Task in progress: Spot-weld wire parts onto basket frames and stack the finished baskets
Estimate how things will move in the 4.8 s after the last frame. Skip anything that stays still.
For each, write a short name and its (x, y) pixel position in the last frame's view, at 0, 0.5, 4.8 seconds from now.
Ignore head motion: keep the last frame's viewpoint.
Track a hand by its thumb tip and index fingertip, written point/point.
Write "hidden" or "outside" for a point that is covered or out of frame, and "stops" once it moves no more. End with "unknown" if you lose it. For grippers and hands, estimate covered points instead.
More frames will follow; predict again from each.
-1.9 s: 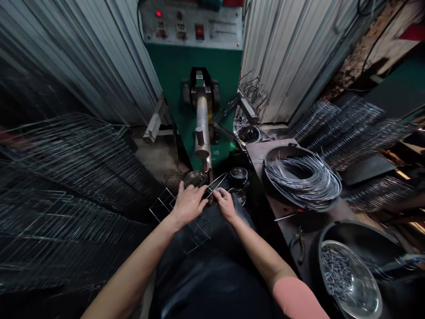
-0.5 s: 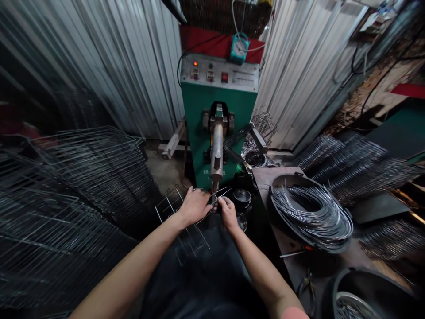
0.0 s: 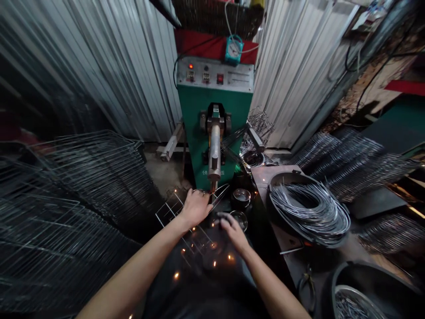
wire basket frame: (185, 226) (186, 224) outside
left hand: (211, 202)/(208, 198) (210, 197)/(205, 197) (104, 318)/(131, 293)
right hand: (219, 219)/(215, 215) (216, 236)/(212, 237) (170, 293)/(170, 266)

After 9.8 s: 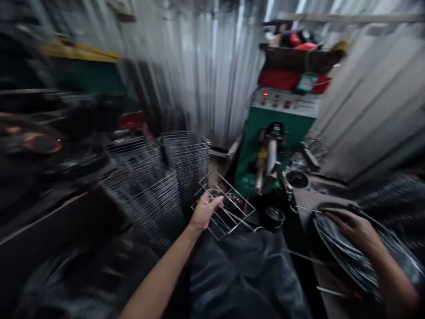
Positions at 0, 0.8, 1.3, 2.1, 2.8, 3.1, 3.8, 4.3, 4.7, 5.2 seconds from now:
wire basket frame: (222, 207) (245, 231) (252, 214) (254, 210) (255, 207) (255, 207) (255, 206) (253, 208) (246, 202) (251, 204)
curved steel wire: (258, 229) (278, 221) (278, 216) (277, 208) (276, 204) (276, 203) (276, 206) (277, 211) hidden hidden
curved steel wire: (313, 210) (279, 208) (274, 206) (272, 201) (272, 196) (272, 196) (273, 196) (282, 196) (277, 187) (278, 190)
curved steel wire: hidden hidden (226, 254) (226, 254) (226, 254) (226, 254) (226, 254) (215, 265) (271, 227) (268, 203)
left hand: (225, 196)/(221, 192) (245, 216)/(245, 212) (251, 212)/(250, 202) (255, 206)/(252, 198) (254, 199)/(252, 193) (256, 199)/(253, 194) (256, 198)/(253, 193) (256, 199)/(251, 192) (249, 193)/(243, 186) (252, 196)/(246, 188)
right hand: (327, 213)/(329, 214) (285, 209)/(283, 210) (278, 206)/(276, 208) (277, 200)/(274, 203) (274, 195)/(273, 198) (274, 195)/(273, 198) (277, 199)/(276, 197) (217, 266)/(217, 259) (269, 240)/(268, 242) (273, 201)/(273, 202)

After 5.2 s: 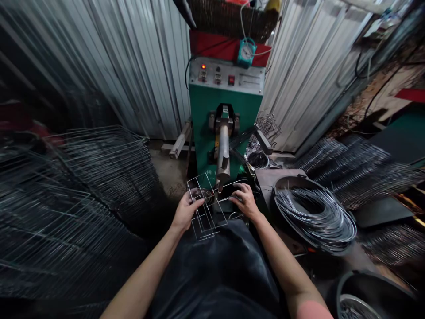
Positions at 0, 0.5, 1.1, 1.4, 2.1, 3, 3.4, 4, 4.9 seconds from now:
wire basket frame: (206, 207) (210, 206) (210, 202) (211, 200) (209, 202) (208, 287) (215, 248) (206, 231) (212, 208)
curved steel wire: hidden hidden hidden hidden hidden (250, 203) (261, 241) (240, 223) hidden
curved steel wire: (234, 183) (231, 186) (231, 182) (232, 179) (230, 182) (250, 200) (265, 231) (241, 214) (229, 191)
curved steel wire: (227, 198) (228, 199) (228, 193) (228, 190) (228, 192) (250, 200) (262, 235) (241, 217) (231, 203)
left hand: (205, 199)/(199, 189) (208, 199)/(202, 189) (209, 195)/(202, 185) (209, 192)/(202, 184) (207, 195)/(204, 185) (187, 258)/(193, 259) (197, 271)/(196, 253) (203, 224)/(197, 214) (210, 199)/(206, 189)
right hand: (230, 197)/(232, 197) (229, 197)/(231, 197) (229, 191)/(231, 191) (229, 188)/(231, 189) (227, 191)/(229, 193) (245, 307)/(238, 307) (227, 256)/(228, 265) (243, 228)/(243, 216) (228, 190)/(230, 193)

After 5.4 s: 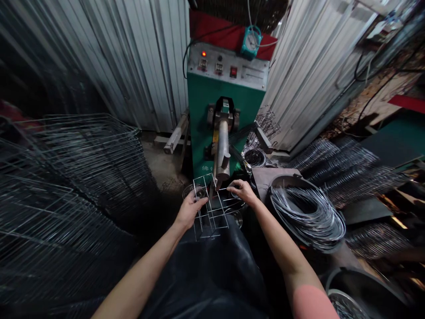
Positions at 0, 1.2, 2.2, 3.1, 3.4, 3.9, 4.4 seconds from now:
wire basket frame: (210, 207) (207, 203) (208, 198) outside outside (210, 309) (210, 297)
curved steel wire: hidden hidden hidden (199, 240) (216, 223) (215, 199) (215, 195)
curved steel wire: (227, 189) (230, 183) (229, 181) (200, 219) (217, 218) (216, 198) (215, 194)
curved steel wire: (230, 199) (227, 193) (227, 188) (200, 227) (216, 220) (215, 199) (215, 195)
left hand: (209, 197)/(204, 187) (207, 195)/(200, 185) (206, 189)/(200, 181) (137, 243)/(139, 216) (175, 244)/(188, 215) (204, 210)/(206, 200) (206, 202)/(211, 198)
right hand: (227, 187)/(228, 191) (228, 190)/(234, 192) (228, 183)/(233, 187) (254, 241)/(249, 229) (231, 228)/(231, 214) (230, 206)/(226, 202) (229, 201)/(221, 193)

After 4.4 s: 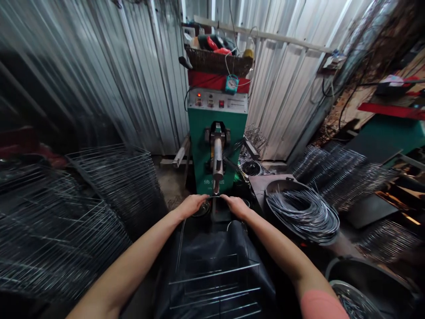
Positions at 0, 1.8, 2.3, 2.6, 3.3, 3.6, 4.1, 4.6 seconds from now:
wire basket frame: (216, 284) (218, 272) (226, 265) (227, 255) (225, 262) (226, 260) (225, 260) (216, 296)
left hand: (207, 202)/(211, 199) (207, 196)/(210, 198) (209, 195)/(210, 197) (211, 194)/(210, 197) (210, 195)/(206, 198) (210, 195)/(206, 198) (209, 195)/(206, 198) (208, 203)/(205, 206)

